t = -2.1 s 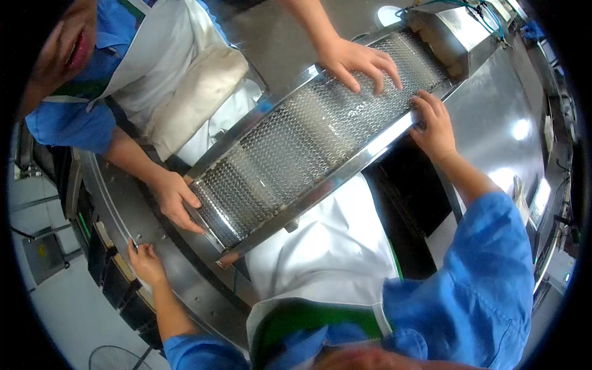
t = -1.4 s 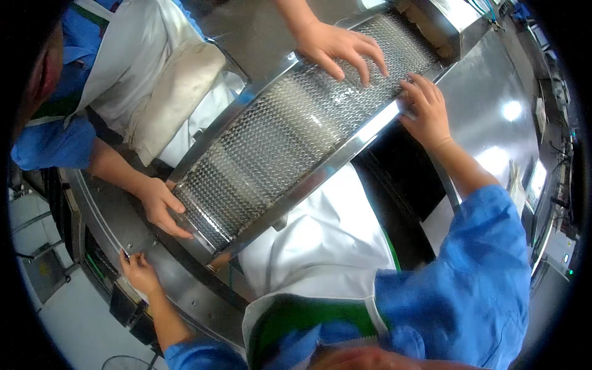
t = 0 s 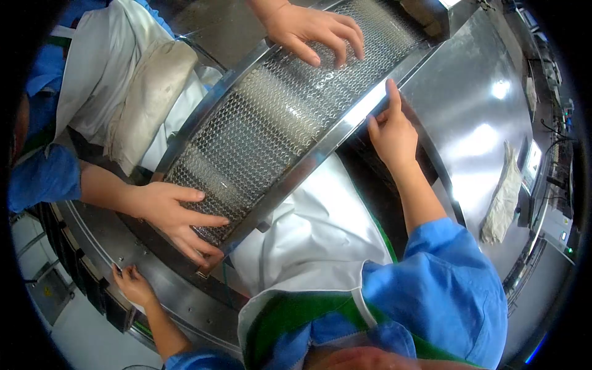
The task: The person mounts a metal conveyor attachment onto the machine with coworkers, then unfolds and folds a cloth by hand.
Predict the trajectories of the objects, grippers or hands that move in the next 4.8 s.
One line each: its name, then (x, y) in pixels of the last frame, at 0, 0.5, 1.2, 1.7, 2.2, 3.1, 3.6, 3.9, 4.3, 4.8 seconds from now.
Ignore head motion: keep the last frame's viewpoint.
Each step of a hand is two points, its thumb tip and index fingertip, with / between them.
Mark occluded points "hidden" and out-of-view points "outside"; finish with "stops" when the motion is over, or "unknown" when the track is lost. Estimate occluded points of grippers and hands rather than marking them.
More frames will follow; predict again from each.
left hand: (131, 269)/(129, 269) (130, 268)/(129, 269) (130, 268)/(128, 269) (131, 268)/(129, 268) (130, 268)/(129, 269) (131, 269)/(129, 269) (130, 268)/(129, 269) (131, 268)/(129, 269) (131, 269)/(129, 267) (137, 257)/(135, 256)
right hand: (372, 120)/(390, 85) (380, 120)/(410, 89) (379, 118)/(390, 80) (386, 126)/(416, 94) (379, 125)/(384, 85) (383, 141)/(400, 99) (370, 156)/(376, 118) (365, 160)/(364, 126) (414, 133)/(420, 108) (497, 186)/(509, 189)

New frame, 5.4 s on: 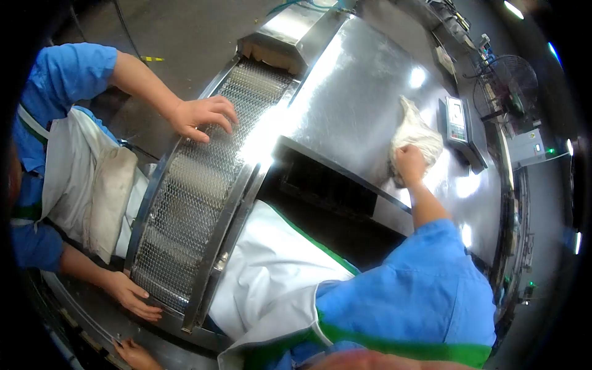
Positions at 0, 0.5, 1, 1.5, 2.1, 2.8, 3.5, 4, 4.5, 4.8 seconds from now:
off-white cloth: (415, 141) (367, 137) (338, 121) stops
right hand: (398, 149)/(401, 153) (330, 134)/(345, 115) (313, 158)/(309, 119) (317, 152)/(308, 118) (317, 152)/(306, 119) unknown

